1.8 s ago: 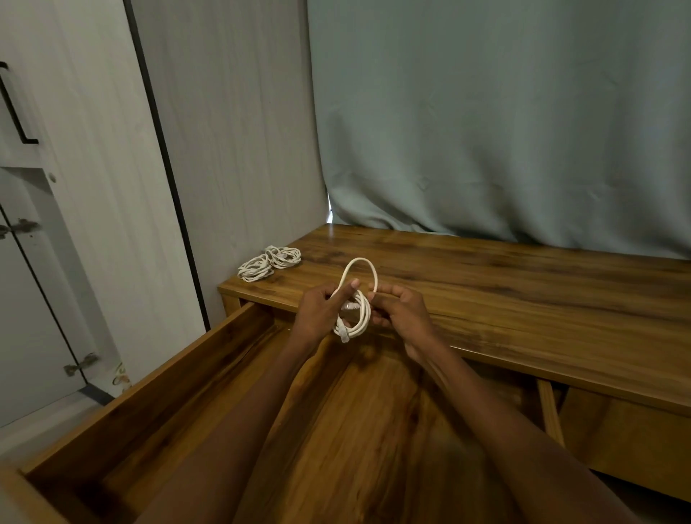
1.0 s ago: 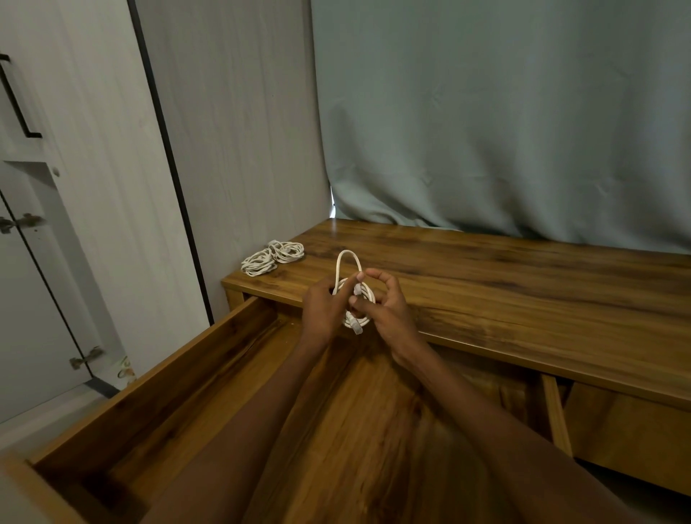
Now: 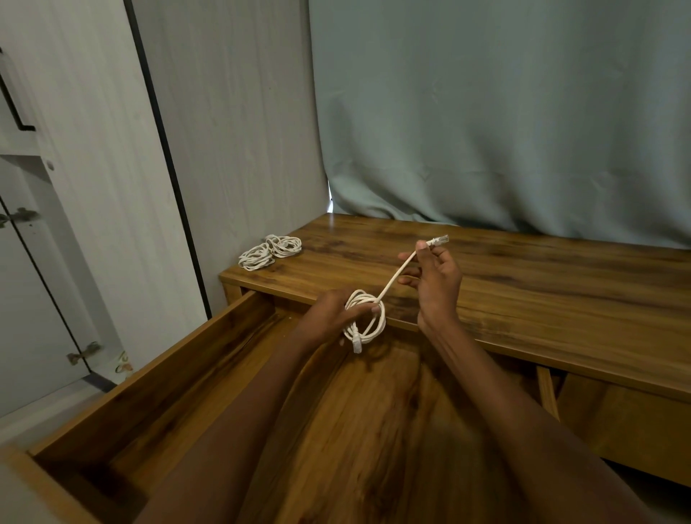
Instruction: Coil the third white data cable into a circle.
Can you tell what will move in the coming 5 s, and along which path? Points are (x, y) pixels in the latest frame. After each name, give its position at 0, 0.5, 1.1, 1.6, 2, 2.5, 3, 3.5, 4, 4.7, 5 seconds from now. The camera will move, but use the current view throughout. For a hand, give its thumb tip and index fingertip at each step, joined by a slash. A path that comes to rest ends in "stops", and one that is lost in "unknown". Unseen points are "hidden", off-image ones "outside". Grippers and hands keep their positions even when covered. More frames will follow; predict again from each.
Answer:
white data cable: (365, 317) (375, 327) (382, 322) (372, 313) (371, 313) (360, 295) (357, 299) (352, 295) (365, 308) (388, 315) (383, 320)
left hand: (376, 305)/(375, 309) (391, 317)/(383, 314) (387, 298)/(390, 313) (377, 291)/(380, 304) (374, 293)/(374, 308) (359, 270)/(357, 281) (359, 277)/(361, 268) (353, 278)/(362, 283) (366, 286)/(369, 279) (394, 306)/(392, 288) (388, 306)/(391, 296)
right hand: (418, 244)/(415, 248) (433, 242)/(435, 250) (401, 267)/(391, 263) (374, 293)/(372, 298) (377, 288)/(376, 292) (372, 287)/(361, 263) (356, 292)/(362, 268) (357, 281)/(363, 274) (384, 261)/(373, 268) (417, 256)/(405, 266) (400, 266)/(391, 278)

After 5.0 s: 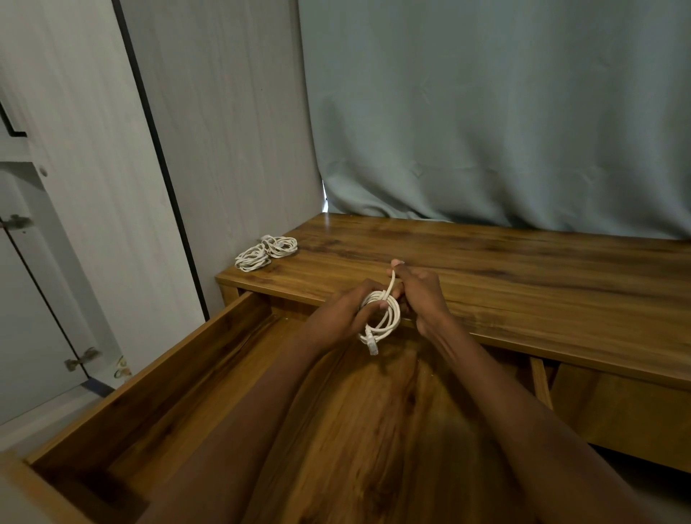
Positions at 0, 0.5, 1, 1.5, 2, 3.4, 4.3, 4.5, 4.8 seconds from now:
white data cable: (379, 317) (351, 305) (359, 306) (354, 304) (362, 312) (357, 309) (355, 311) (350, 309) (353, 305)
left hand: (384, 302)/(386, 292) (355, 287)/(352, 288) (362, 287)/(360, 278) (355, 287)/(358, 268) (366, 295)/(377, 275) (352, 281)/(356, 286) (355, 289)/(358, 292) (354, 288)/(354, 293) (358, 287)/(354, 288)
right hand: (394, 262)/(386, 274) (371, 278)/(361, 264) (367, 280)/(365, 279) (358, 298)/(350, 273) (369, 320)/(351, 280) (366, 274)/(370, 274) (356, 289)/(355, 275) (352, 305)/(345, 286) (363, 306)/(350, 288)

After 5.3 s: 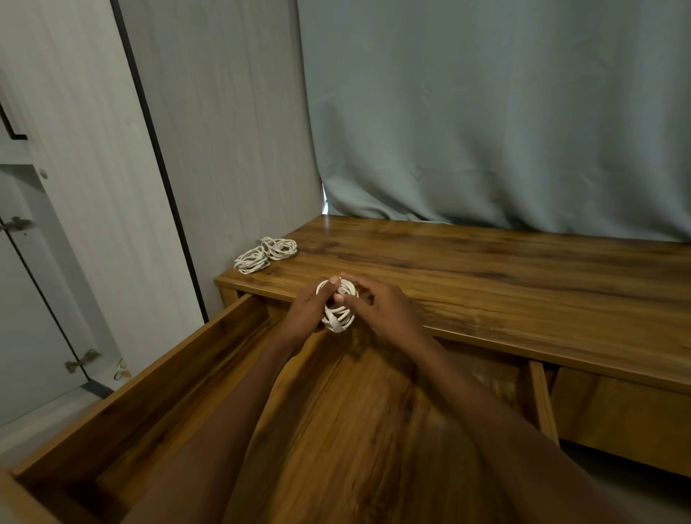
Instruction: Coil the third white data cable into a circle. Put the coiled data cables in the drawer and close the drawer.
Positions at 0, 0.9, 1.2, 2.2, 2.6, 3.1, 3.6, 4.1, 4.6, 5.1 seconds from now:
white data cable: (338, 305) (352, 317) (355, 314) (343, 305) (319, 292) (312, 293) (317, 296) (338, 314) (380, 366) (433, 459)
white data cable: (252, 260) (252, 260) (252, 260) (252, 260) (252, 260) (252, 256) (267, 262) (285, 265) (331, 307) (358, 435)
left hand: (337, 278)/(346, 294) (352, 310)/(351, 302) (357, 303)/(353, 288) (309, 271)/(311, 272) (260, 272)/(253, 259) (260, 273)/(249, 262) (273, 277)/(260, 267) (286, 278)/(279, 266) (319, 324)/(323, 306) (336, 450)/(350, 428)
right hand: (339, 297)/(341, 275) (362, 284)/(348, 296) (357, 284)/(356, 289) (348, 291)/(344, 279) (318, 282)/(318, 266) (313, 282)/(314, 271) (317, 287)/(319, 274) (341, 308)/(333, 294) (384, 364)/(371, 355) (426, 450)/(420, 450)

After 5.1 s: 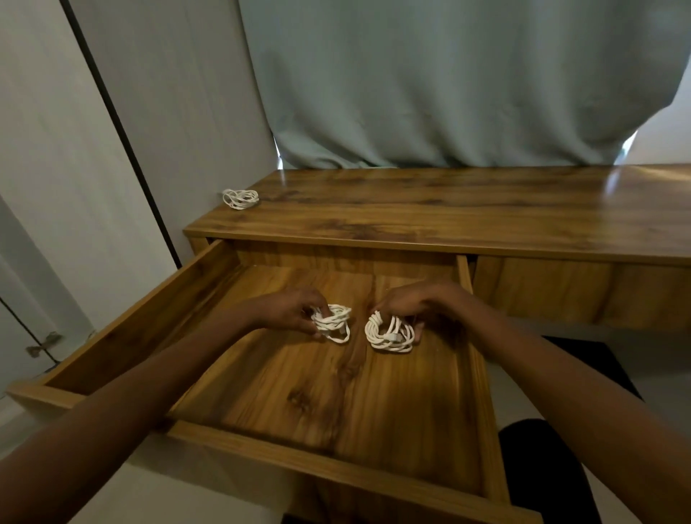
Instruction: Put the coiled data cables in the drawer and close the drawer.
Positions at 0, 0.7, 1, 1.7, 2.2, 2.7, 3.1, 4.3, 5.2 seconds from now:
white data cable: (390, 332) (407, 427) (407, 450) (428, 444) (428, 444) (428, 444) (428, 444) (428, 444) hidden
white data cable: (331, 322) (351, 385) (349, 420) (348, 438) (348, 438) (348, 438) (348, 438) (348, 438) hidden
white data cable: (241, 199) (241, 199) (241, 199) (241, 199) (241, 199) (244, 197) (260, 200) (386, 368) (378, 413)
left hand: (316, 337)/(325, 322) (345, 395)/(352, 385) (341, 410)/(358, 385) (339, 355)/(348, 356) (258, 218)/(249, 210) (248, 212)/(238, 192) (264, 212)/(255, 204) (348, 286)/(335, 303) (341, 408)/(342, 364)
right hand: (384, 326)/(381, 330) (396, 396)/(383, 398) (406, 421)/(390, 421) (381, 337)/(381, 348) (285, 226)/(285, 223) (273, 220)/(276, 214) (294, 206)/(292, 206) (378, 349)/(369, 352) (362, 449)/(387, 388)

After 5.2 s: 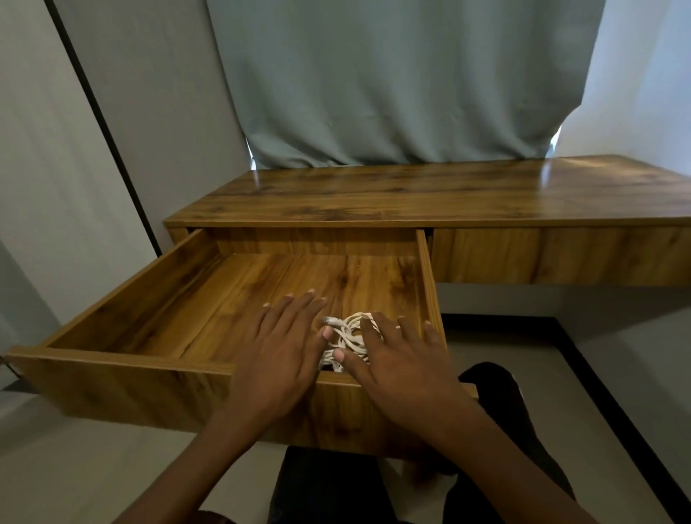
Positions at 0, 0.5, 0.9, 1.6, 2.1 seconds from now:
wooden drawer: (275, 322) (281, 303) (293, 281) (300, 280) (292, 284)
left hand: (321, 330)/(321, 304) (333, 288)/(327, 264) (346, 236)/(333, 214) (353, 256)/(340, 230) (359, 266)/(344, 239)
right hand: (340, 350)/(359, 320) (352, 301)/(371, 276) (366, 244)/(382, 226) (385, 256)/(392, 228) (384, 277)/(395, 252)

